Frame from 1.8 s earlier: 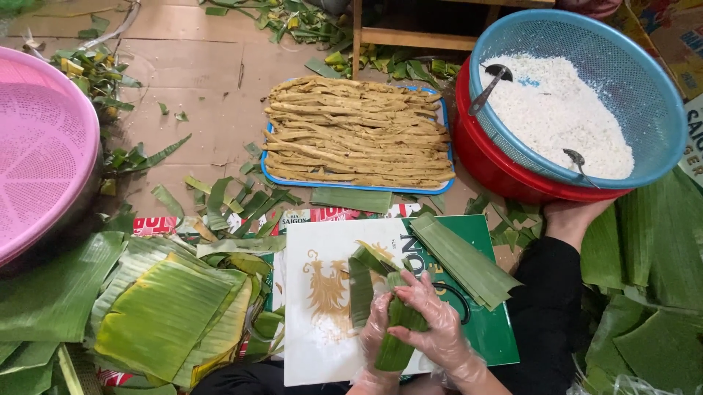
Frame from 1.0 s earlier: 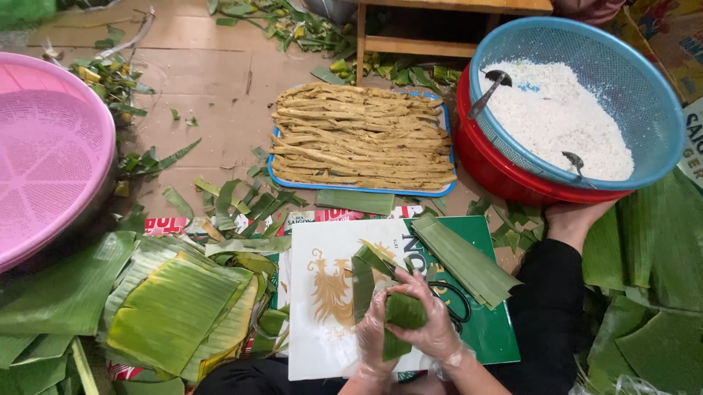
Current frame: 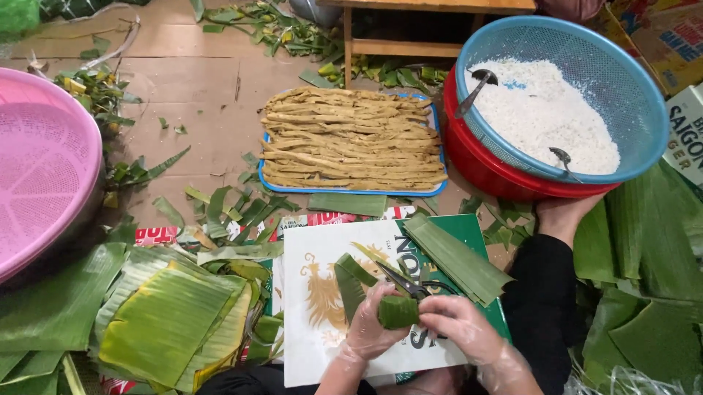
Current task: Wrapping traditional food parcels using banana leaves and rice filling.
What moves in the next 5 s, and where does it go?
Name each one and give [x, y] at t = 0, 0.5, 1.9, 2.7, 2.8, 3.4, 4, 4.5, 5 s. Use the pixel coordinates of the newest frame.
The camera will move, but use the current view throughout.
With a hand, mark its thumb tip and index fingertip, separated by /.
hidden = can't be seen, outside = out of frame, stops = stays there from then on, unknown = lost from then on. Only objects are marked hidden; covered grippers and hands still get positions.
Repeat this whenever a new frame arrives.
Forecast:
banana leaf parcel: [398, 313] [399, 313] [394, 302] [417, 321] [415, 313] [422, 297] [414, 292] [413, 277] [401, 294]
white plastic tying string: hidden hidden outside [486, 324] [488, 330] [445, 313] [410, 299] [416, 284] [400, 296]
left hand: [409, 326]/[400, 296] [413, 324]/[400, 293] [411, 313]/[394, 281] [425, 326]/[403, 280] [418, 325]/[411, 284] [423, 306]/[417, 281] [422, 296]/[409, 277] [422, 283]/[401, 265] [413, 299]/[367, 264]
right hand: [426, 320]/[416, 320] [422, 321]/[423, 325] outside [418, 285]/[405, 290] [422, 286]/[416, 280] [412, 325]/[420, 331] [418, 277]/[419, 278] [430, 296]/[428, 287] [414, 318]/[412, 323]

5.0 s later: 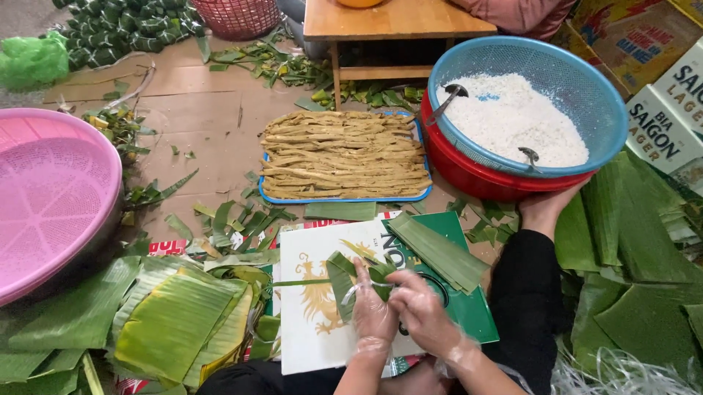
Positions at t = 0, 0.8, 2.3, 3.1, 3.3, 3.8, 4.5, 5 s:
banana leaf parcel: [382, 283] [376, 321] [394, 319] stops
white plastic tying string: [381, 285] [366, 290] [386, 288] [383, 291] [385, 291] [377, 294] stops
left hand: [396, 290]/[352, 260] [363, 292]/[363, 288] [381, 303]/[387, 289] [374, 300]/[377, 296] [373, 298]/[374, 298] [369, 301]/[368, 301] [369, 300]/[366, 302] [364, 297]/[373, 305]
right hand: [392, 301]/[391, 307] [369, 296]/[366, 283] [384, 274]/[381, 272] [393, 290]/[391, 285] [398, 286]/[395, 278] [380, 284]/[389, 295] [384, 295]/[380, 290] [380, 299]/[382, 294]

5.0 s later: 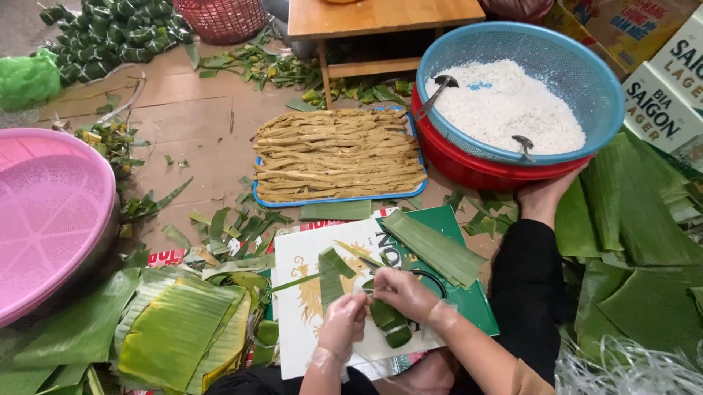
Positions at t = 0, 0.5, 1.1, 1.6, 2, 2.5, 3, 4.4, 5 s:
banana leaf parcel: [388, 316] [388, 315] [389, 316] [389, 316] [389, 315] [392, 312] [385, 302] [384, 328] [378, 350]
black scissors: [420, 280] [420, 280] [420, 280] [420, 280] [420, 280] [420, 280] [408, 288] [392, 296] [392, 296]
white plastic tying string: [370, 294] [375, 290] [392, 305] [389, 304] [384, 285] [390, 291] [383, 288] [373, 304] [376, 324]
left hand: [361, 295]/[370, 303] [370, 296]/[371, 295] [378, 294]/[377, 294] [377, 287]/[376, 289] [376, 292]/[378, 289] [376, 288]/[374, 285] [393, 304]/[377, 311] [370, 358]/[366, 304] [370, 346]/[373, 328]
right hand: [378, 296]/[379, 291] [379, 293]/[380, 291] [389, 297]/[386, 292] [382, 286]/[380, 280] [386, 289]/[384, 283] [402, 298]/[401, 299] [417, 302]/[424, 293] [400, 343]/[390, 307] [388, 350]/[376, 337]

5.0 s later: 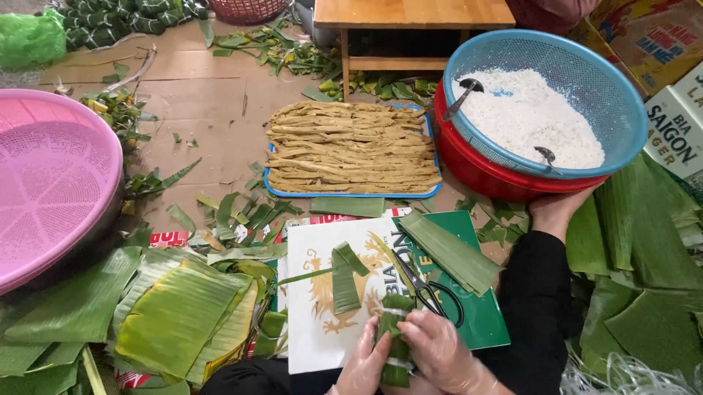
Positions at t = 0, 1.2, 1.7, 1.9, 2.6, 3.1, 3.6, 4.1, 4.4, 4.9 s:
banana leaf parcel: [397, 339] [389, 342] [386, 336] [393, 341] [387, 337] [389, 327] [390, 326] [394, 317] [390, 312] [387, 313]
white plastic tying string: [395, 313] [393, 322] [386, 310] [393, 313] [388, 314] [388, 302] [390, 300] [392, 306] [386, 297] [384, 295]
left hand: [388, 334]/[389, 318] [358, 317]/[397, 307] [366, 317]/[391, 313] [369, 319]/[400, 314] [376, 319]/[392, 308] [387, 329]/[393, 298] [391, 340]/[393, 295] [415, 348]/[378, 289] [405, 344]/[375, 287] [393, 343]/[375, 292]
right hand: [409, 339]/[399, 325] [388, 363]/[385, 342] [397, 352]/[392, 325] [407, 335]/[403, 322] [399, 346]/[400, 331] [395, 368]/[410, 363] [403, 367]/[411, 356] [407, 331]/[408, 337] [413, 330]/[417, 333] [422, 329]/[425, 328]

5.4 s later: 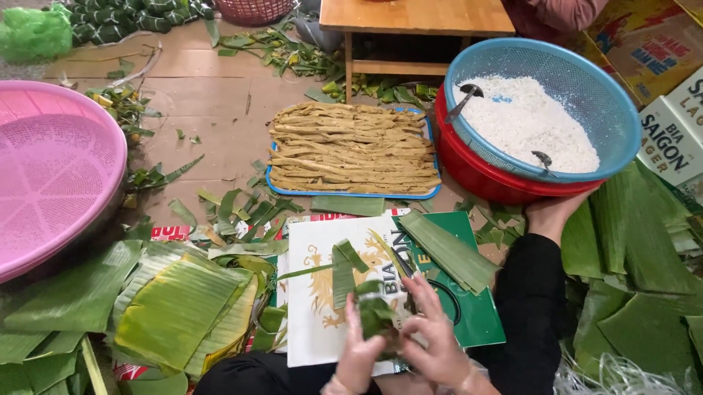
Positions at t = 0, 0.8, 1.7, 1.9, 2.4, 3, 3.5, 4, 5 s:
banana leaf parcel: [376, 316] [386, 330] [387, 320] [380, 314] [303, 297] [377, 334] [386, 332] [403, 339] [394, 335]
white plastic tying string: [372, 296] [381, 308] [380, 307] [379, 306] [296, 285] [375, 314] [383, 310] [403, 311] hidden
thin reddish-brown strip: hidden hidden hidden hidden [504, 374] [474, 295] stops
left hand: [384, 344]/[355, 291] [387, 356]/[372, 296] [399, 341]/[380, 294] [387, 337]/[367, 287] [326, 312]/[297, 281] [369, 317]/[377, 306] [399, 337]/[388, 302] [406, 369]/[397, 302] [394, 344]/[390, 302]
right hand: [397, 344]/[404, 341] [401, 334]/[381, 315] [395, 354]/[403, 352] [403, 356]/[409, 354] [524, 356]/[526, 359] [391, 367]/[395, 367] [399, 368]/[399, 361] [412, 317]/[417, 313] [408, 321]/[407, 315]

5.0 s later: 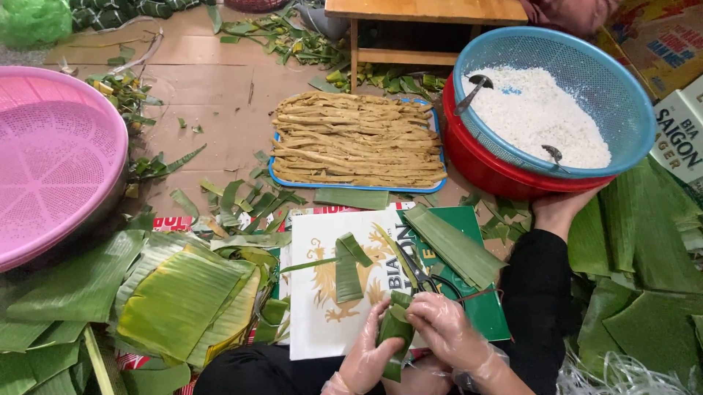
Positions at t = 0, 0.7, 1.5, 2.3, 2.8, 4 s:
left hand: [396, 343]/[392, 301] [395, 333]/[388, 307] [376, 332]/[384, 304] [363, 312]/[390, 308] [377, 324]/[396, 306] [389, 341]/[388, 307]
right hand: [411, 320]/[410, 314] [405, 324]/[403, 319] [400, 336]/[393, 327] [395, 338]/[393, 318] [419, 307]/[404, 306] [418, 332]/[414, 327]

